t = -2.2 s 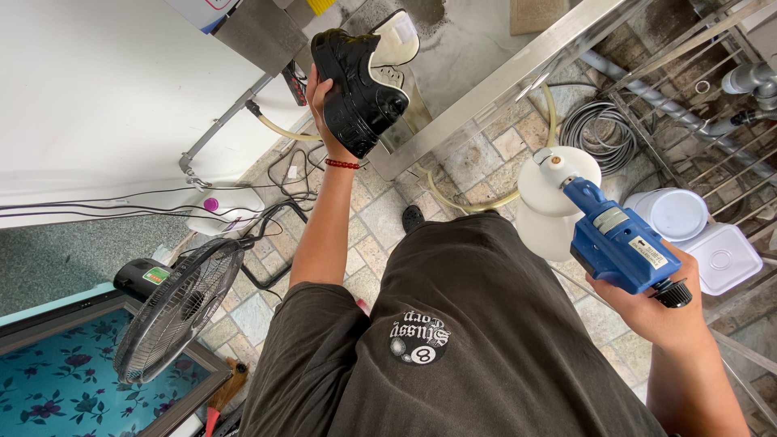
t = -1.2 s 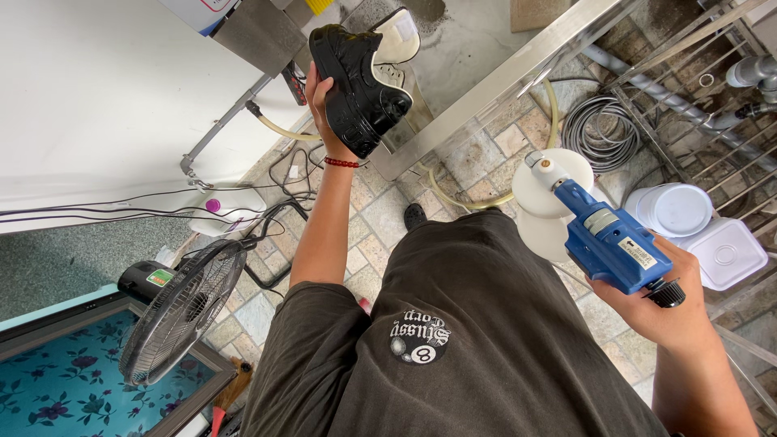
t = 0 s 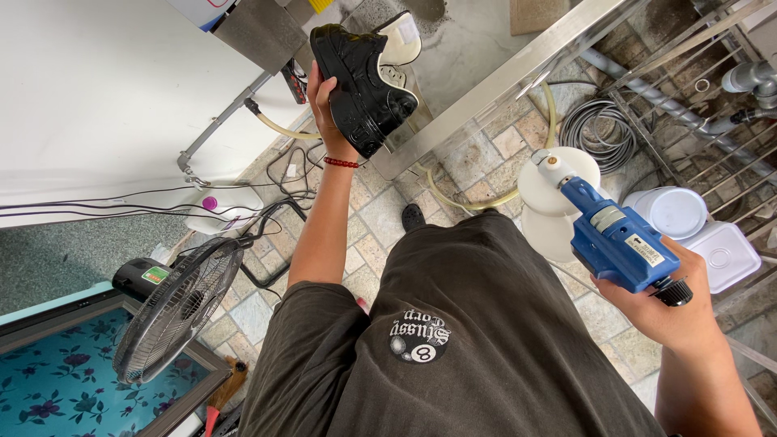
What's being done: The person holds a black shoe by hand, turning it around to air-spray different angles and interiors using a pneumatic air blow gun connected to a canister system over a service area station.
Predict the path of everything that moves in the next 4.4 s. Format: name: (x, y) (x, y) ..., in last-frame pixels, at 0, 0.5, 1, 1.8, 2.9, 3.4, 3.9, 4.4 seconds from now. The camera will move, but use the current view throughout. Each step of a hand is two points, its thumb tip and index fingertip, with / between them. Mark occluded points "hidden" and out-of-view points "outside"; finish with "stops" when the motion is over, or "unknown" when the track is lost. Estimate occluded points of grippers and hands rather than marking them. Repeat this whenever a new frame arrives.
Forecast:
black leather shoe with cream lining: (362, 87) (361, 87) (363, 88) (396, 34) (413, 157) (385, 131) (386, 57) (394, 63)
blue spray gun with white canister: (597, 225) (597, 225) (591, 222) (586, 214) (598, 182) (603, 175) (592, 239) (595, 254)
left hand: (367, 92)/(336, 79) (366, 92)/(336, 79) (367, 93)/(336, 80) (354, 41)/outside (388, 191)/(403, 168) (370, 148)/(387, 139) (369, 83)/(395, 68) (377, 86)/(397, 73)
right hand: (599, 282)/(605, 254) (599, 282)/(606, 253) (597, 281)/(604, 252) (580, 266)/(591, 238) (595, 230)/(598, 215) (593, 225)/(601, 213) (596, 289)/(609, 250) (593, 311)/(607, 268)

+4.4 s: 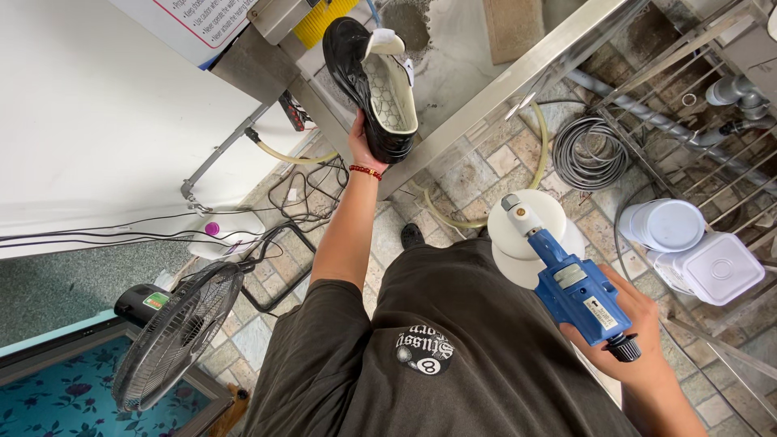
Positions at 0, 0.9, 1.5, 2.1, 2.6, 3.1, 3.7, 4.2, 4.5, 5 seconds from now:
black leather shoe with cream lining: (374, 87) (361, 88) (352, 95) (379, 98) (394, 72) (375, 78) (363, 83) (368, 71) stops
blue spray gun with white canister: (563, 269) (590, 278) (613, 257) (556, 203) (683, 108) (763, 21) (745, 43) (733, 44) (731, 46) (730, 57)
left hand: (359, 109)/(377, 97) (346, 114)/(364, 105) (336, 116)/(355, 107) (354, 109)/(373, 99) (376, 92)/(397, 85) (364, 102)/(377, 91) (356, 109)/(366, 96) (361, 98)/(365, 90) (364, 98)/(374, 88) (361, 99)/(373, 85)
right hand: (564, 326)/(575, 283) (596, 334)/(602, 295) (610, 321)/(613, 275) (518, 284)/(517, 235) (704, 163)/(720, 128) (767, 104)/outside outside (775, 116)/(769, 87) outside outside/(772, 105)

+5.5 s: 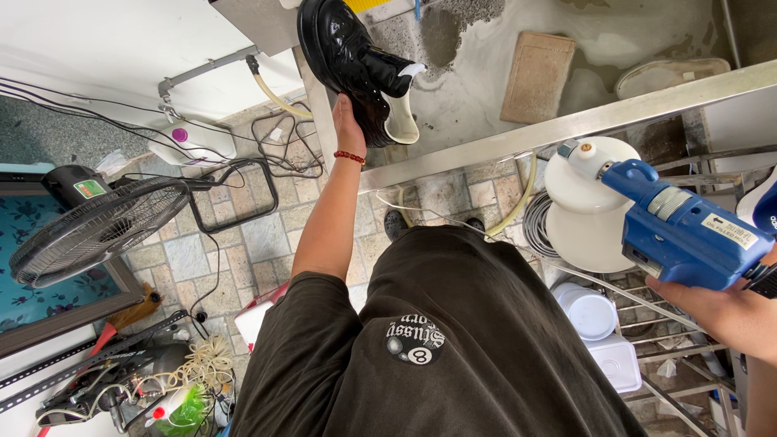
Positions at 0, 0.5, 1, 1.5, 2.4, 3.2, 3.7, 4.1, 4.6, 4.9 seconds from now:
black leather shoe with cream lining: (359, 73) (361, 73) (358, 75) (347, 79) (367, 116) (386, 131) (386, 165) (381, 174) (362, 138) (342, 115)
blue spray gun with white canister: (652, 214) (657, 219) (663, 217) (677, 239) (679, 279) (681, 272) (673, 248) (650, 224) (616, 212) (602, 209)
left hand: (339, 97)/(355, 87) (341, 97)/(358, 87) (338, 100)/(355, 89) (329, 103)/(349, 93) (344, 126)/(363, 109) (372, 146)/(378, 123) (371, 177)/(379, 169) (370, 198)/(357, 191) (375, 149)/(365, 141) (360, 136)/(360, 131)
right hand: (660, 294)/(658, 279) (665, 297)/(643, 269) (715, 251)/(684, 259) (676, 313)/(687, 305) (685, 342)/(689, 328) (682, 336)/(688, 322) (661, 306)/(676, 275) (649, 276)/(656, 249) (627, 260)/(628, 239) (619, 252)/(616, 236)

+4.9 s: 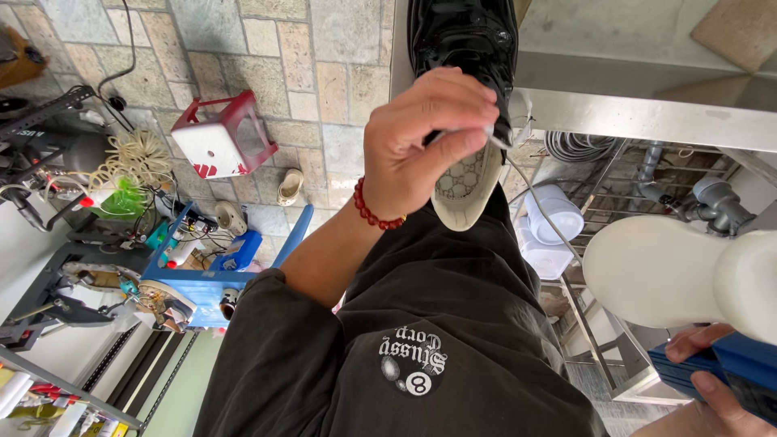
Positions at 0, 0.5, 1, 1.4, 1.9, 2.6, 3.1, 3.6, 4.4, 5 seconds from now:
black leather shoe with cream lining: (464, 67) (443, 42) (449, 56) (452, 59) (453, 65) (452, 63) (449, 61) (452, 62) (470, 100) (409, 150)
blue spray gun with white canister: (710, 310) (707, 292) (718, 308) (711, 316) (709, 315) (709, 320) (704, 318) (709, 321) (720, 327) outside
left hand: (482, 137)/(488, 127) (446, 119)/(461, 108) (448, 147)/(462, 128) (468, 141)/(459, 123) (480, 150)/(469, 125) (490, 160)/(482, 131) (460, 140)/(471, 137) (447, 154)/(464, 139) (464, 162)/(457, 135) (403, 206)/(419, 181)
right hand: (694, 375)/(701, 347) (711, 359)/(727, 336) (719, 380)/(736, 355) (720, 392)/(736, 352) (711, 394)/(719, 375) (712, 386)/(725, 362) (706, 389)/(718, 359) (714, 395)/(725, 368) (719, 407)/(734, 378) outside/(759, 426)

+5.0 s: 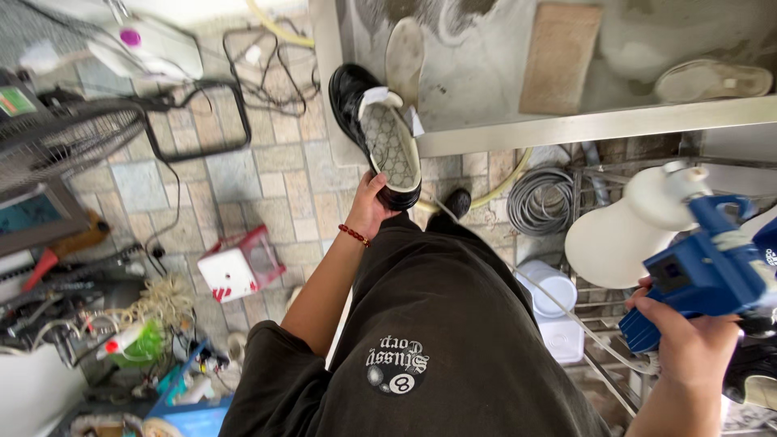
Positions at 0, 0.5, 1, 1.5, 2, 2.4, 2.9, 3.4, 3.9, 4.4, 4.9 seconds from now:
black leather shoe with cream lining: (379, 131) (375, 54) outside outside outside outside outside outside outside outside outside
blue spray gun with white canister: (677, 249) (729, 295) (709, 339) (674, 341) (672, 315) (674, 317) (676, 310) (659, 297) (664, 297) (673, 311) (668, 319)
left hand: (378, 172)/(392, 159) (382, 92)/(375, 82) (406, 41)/(396, 31) (418, 3)/outside outside outside outside outside outside outside outside
right hand: (645, 298)/(668, 276) (689, 375)/(702, 360) (661, 405)/(679, 388) (633, 398)/(660, 374) (623, 375)/(643, 360) (621, 376)/(646, 358) (625, 370)/(628, 361) (622, 353)/(624, 335) (613, 359)/(625, 340) (624, 365)/(649, 345) (631, 371)/(652, 348)

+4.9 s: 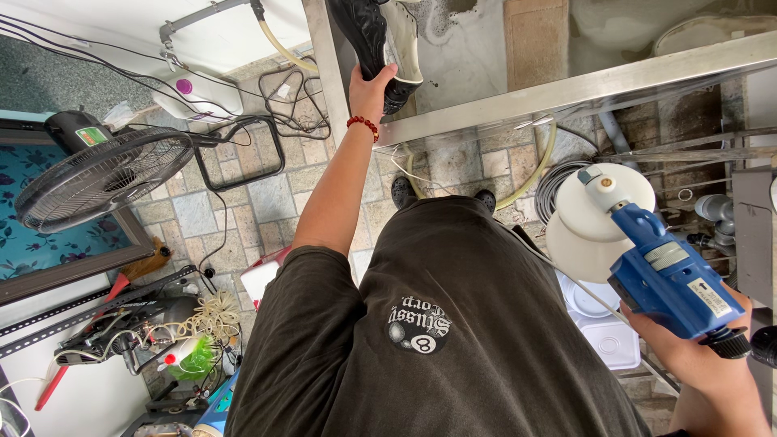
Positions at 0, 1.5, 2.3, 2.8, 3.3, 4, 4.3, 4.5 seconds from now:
blue spray gun with white canister: (643, 254) (618, 240) (612, 239) (610, 236) (608, 230) (623, 231) (632, 218) (629, 220)
left hand: (392, 65)/(372, 58) (396, 57)/(383, 77) (396, 56)/(380, 79) (397, 58)/(380, 79) (396, 58)/(382, 78) (388, 69)/(381, 76) (384, 75)/(368, 60) (383, 71)/(365, 56)
right hand: (628, 314)/(640, 285) (618, 299)/(629, 260) (617, 298)/(627, 262) (617, 296)/(628, 261) (615, 289)/(626, 255) (617, 291)/(631, 259) (621, 275)/(639, 257) (619, 275)/(640, 256)

